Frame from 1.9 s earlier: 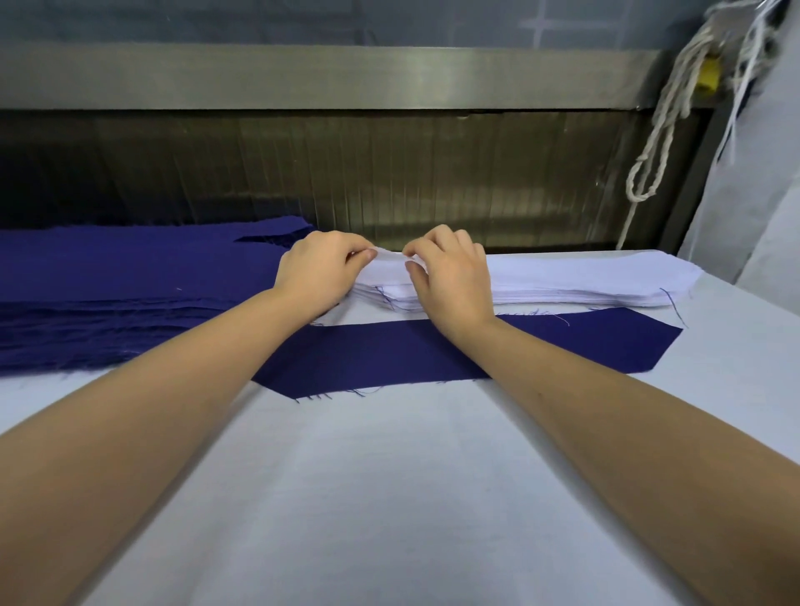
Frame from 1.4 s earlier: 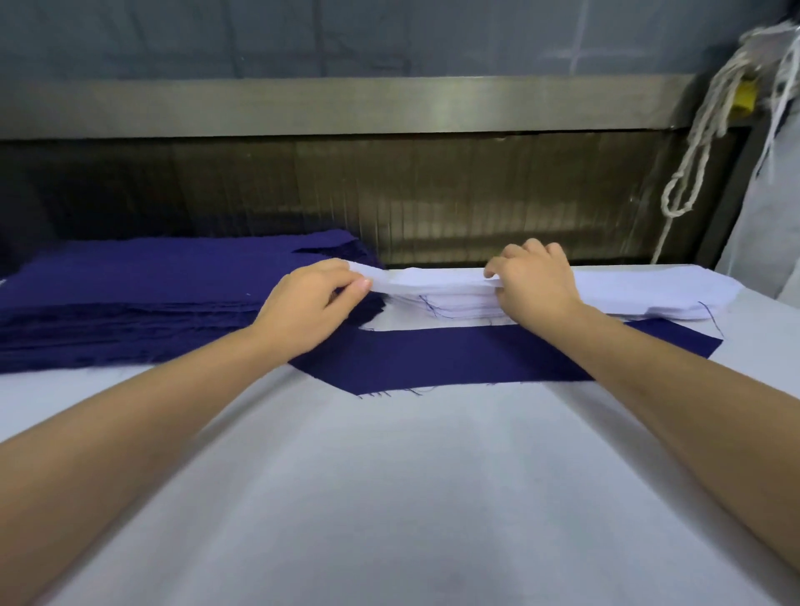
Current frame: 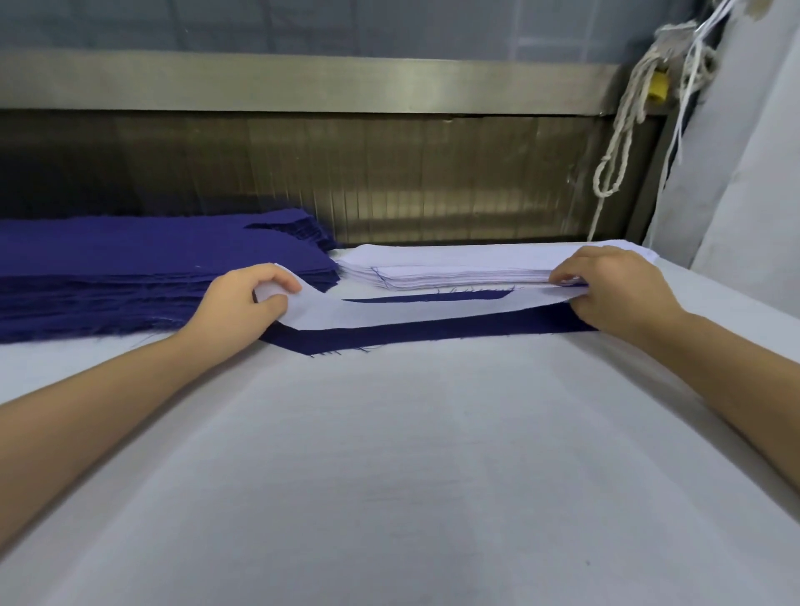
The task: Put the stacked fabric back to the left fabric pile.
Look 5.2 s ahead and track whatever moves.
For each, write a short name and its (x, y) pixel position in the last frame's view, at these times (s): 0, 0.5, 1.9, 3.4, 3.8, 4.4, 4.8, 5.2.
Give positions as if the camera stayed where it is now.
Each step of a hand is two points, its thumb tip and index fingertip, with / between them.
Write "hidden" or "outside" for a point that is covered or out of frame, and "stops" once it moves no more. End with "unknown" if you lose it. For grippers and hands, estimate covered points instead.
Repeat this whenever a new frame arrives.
left hand: (276, 298)/(297, 292) (275, 290)/(292, 293) (273, 294)/(293, 285) (279, 296)/(297, 294) (280, 298)/(296, 297) (286, 302)/(301, 295) (290, 311)/(304, 303) (284, 315)/(309, 299)
right hand: (585, 288)/(555, 275) (585, 270)/(563, 275) (592, 261)/(580, 271) (608, 283)/(575, 288) (597, 294)/(573, 298) (621, 266)/(586, 271) (609, 286)/(583, 294) (600, 291)/(583, 297)

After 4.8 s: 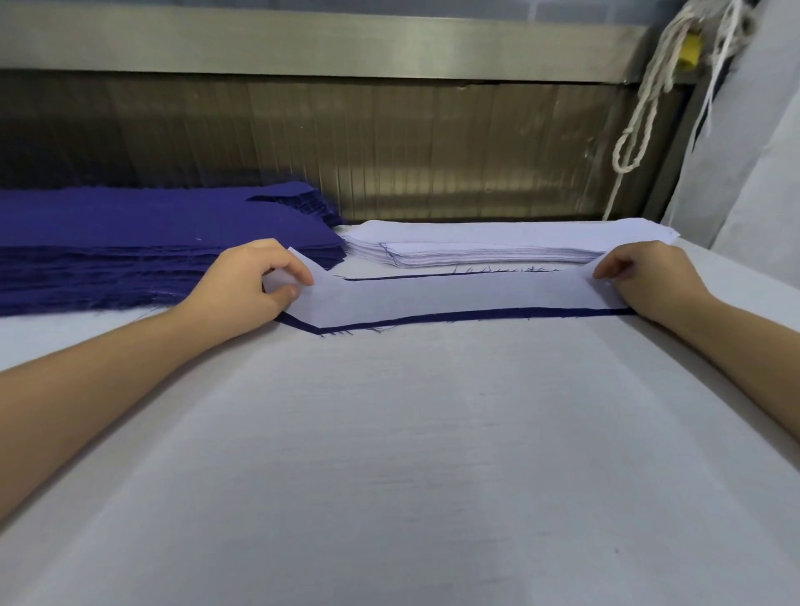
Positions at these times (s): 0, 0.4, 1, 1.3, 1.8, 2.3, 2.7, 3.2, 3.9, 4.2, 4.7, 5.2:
white interlining strip: (500, 232) (500, 232) (500, 232) (500, 232) (500, 232) (505, 209) (505, 209) (503, 205) (502, 206) (499, 206) (483, 211) (435, 232)
left hand: (295, 287)/(309, 278) (289, 291)/(315, 274) (286, 283)/(308, 282) (305, 271)/(313, 274) (381, 231)/(384, 227) (372, 223)/(379, 223) (377, 236)/(382, 207) (379, 227)/(400, 195) (406, 224)/(415, 191) (380, 204)/(382, 192) (349, 223)/(357, 199) (307, 250)/(319, 241)
right hand: (629, 265)/(600, 273) (619, 270)/(600, 277) (615, 267)/(612, 268) (612, 263)/(610, 263) (454, 231)/(444, 223) (466, 231)/(439, 218) (464, 225)/(446, 219) (454, 204)/(451, 209) (447, 207)/(448, 213) (439, 214)/(441, 221) (464, 212)/(454, 214) (528, 246)/(514, 246)

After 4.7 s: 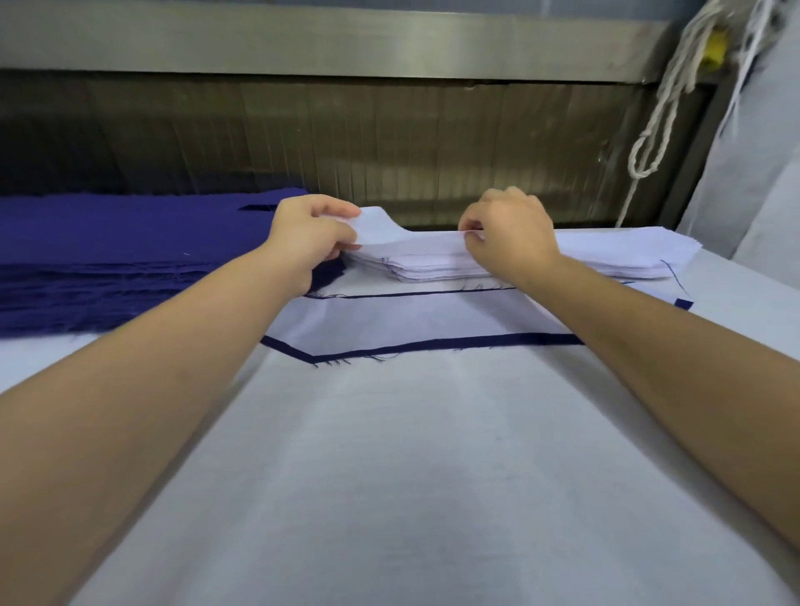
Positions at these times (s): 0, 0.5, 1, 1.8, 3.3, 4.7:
white interlining strip: (512, 246) (457, 261) (444, 293) (442, 315) stops
left hand: (349, 235)/(357, 210) (303, 267)/(316, 257) (285, 288)/(296, 286) (281, 298)/(296, 288) (262, 295)/(273, 290) (260, 315)/(273, 312)
right hand: (472, 223)/(462, 224) (541, 259)/(526, 258) (573, 264)/(551, 267) (590, 281)/(560, 265) (610, 288)/(578, 285) (605, 284)/(585, 295)

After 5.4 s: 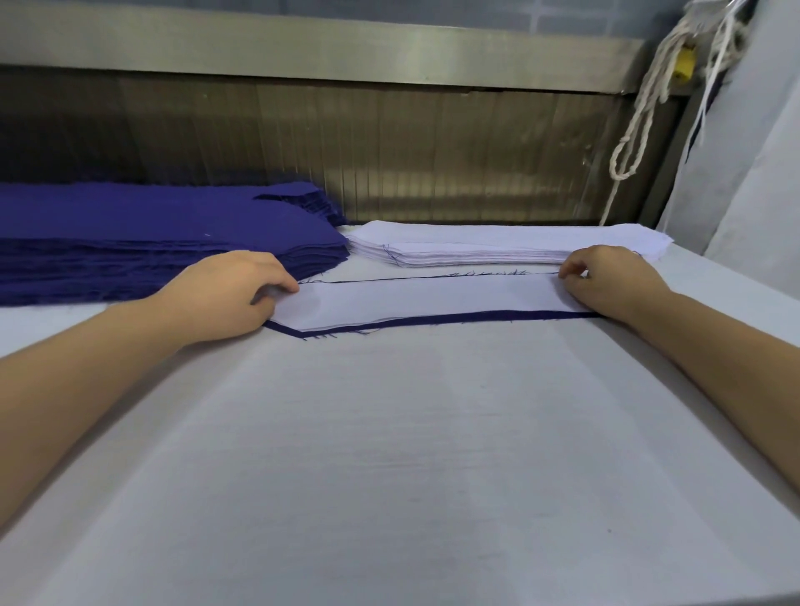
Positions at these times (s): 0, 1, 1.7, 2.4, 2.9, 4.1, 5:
white interlining strip: (435, 295) (399, 307) stops
purple fabric collar piece: (156, 192) (156, 192) (146, 191) (129, 183) (135, 185) (141, 179) (160, 161)
left hand: (269, 293)/(299, 282) (252, 199)/(268, 195) (241, 204)/(243, 190) (241, 193)/(241, 184) (237, 192)/(235, 176) (225, 183)/(223, 166) (152, 169)/(137, 159)
right hand: (570, 270)/(563, 276) (343, 217)/(326, 215) (268, 178)/(262, 172) (270, 171)/(269, 169) (256, 164)/(258, 174) (290, 164)/(275, 168) (298, 142)/(286, 144)

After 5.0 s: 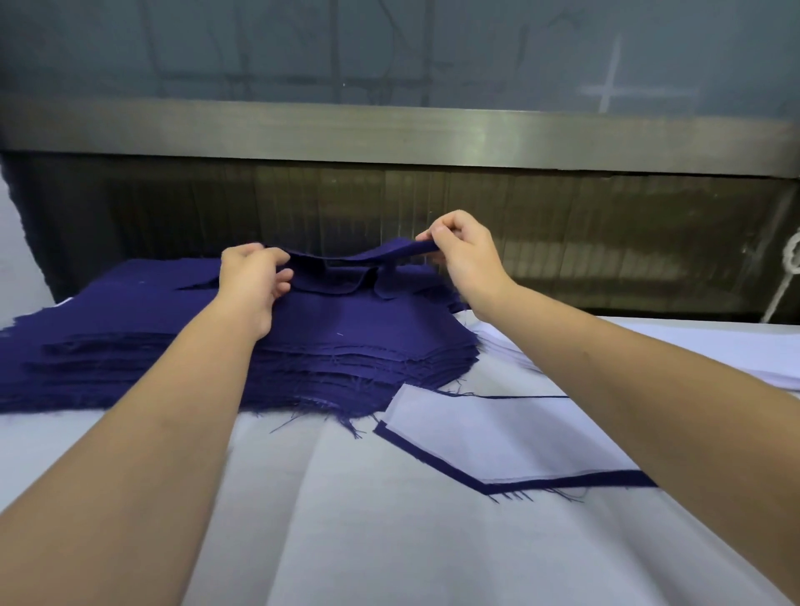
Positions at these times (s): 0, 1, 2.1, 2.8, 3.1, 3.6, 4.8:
purple fabric collar piece: (306, 256) (312, 263) (452, 290) (606, 386) (632, 407) (635, 422) (690, 467)
left hand: (283, 255)/(267, 244) (250, 243)/(246, 241) (301, 277)/(291, 237) (404, 332)/(402, 285) (406, 370)/(418, 324) (386, 356)/(402, 314) (413, 366)/(434, 335)
right hand: (436, 232)/(428, 236) (464, 260)/(451, 240) (608, 290)/(593, 280) (772, 357)/(757, 351) outside/(790, 369) outside/(794, 372) outside

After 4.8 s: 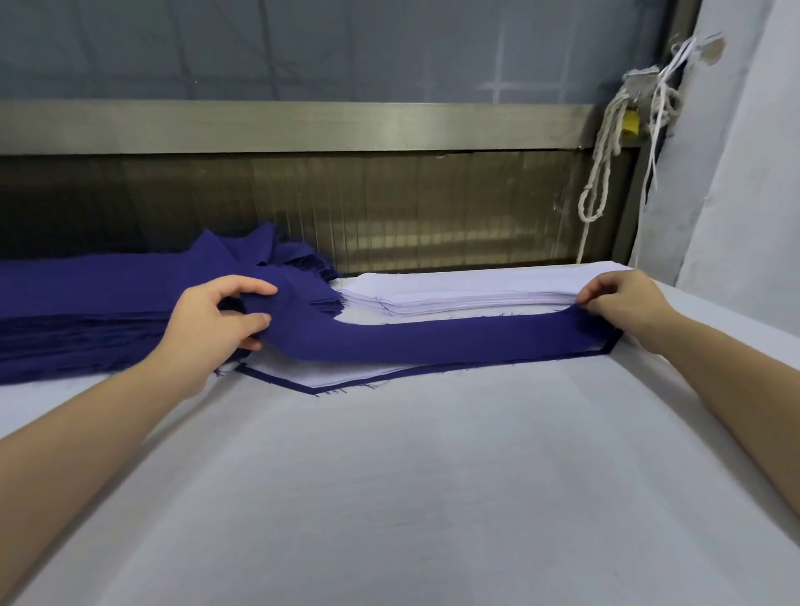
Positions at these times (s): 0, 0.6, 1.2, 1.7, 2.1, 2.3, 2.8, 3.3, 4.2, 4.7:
purple fabric collar piece: (428, 344) (433, 347) (440, 335) (441, 346) stops
left hand: (266, 316)/(275, 287) (270, 353)/(298, 322) (283, 344)/(296, 316) (289, 352)/(301, 324) (288, 355)/(302, 326) (284, 353)/(297, 326) (299, 356)/(297, 330) (297, 359)/(286, 330) (297, 344)/(287, 274) (284, 342)/(299, 322)
right hand: (593, 302)/(580, 304) (608, 305)/(581, 303) (626, 297)/(593, 291) (620, 305)/(590, 303) (616, 308)/(588, 310) (613, 310)/(585, 311) (597, 315)/(610, 315) (591, 315)/(607, 316) (586, 308)/(591, 311) (590, 294)/(585, 284)

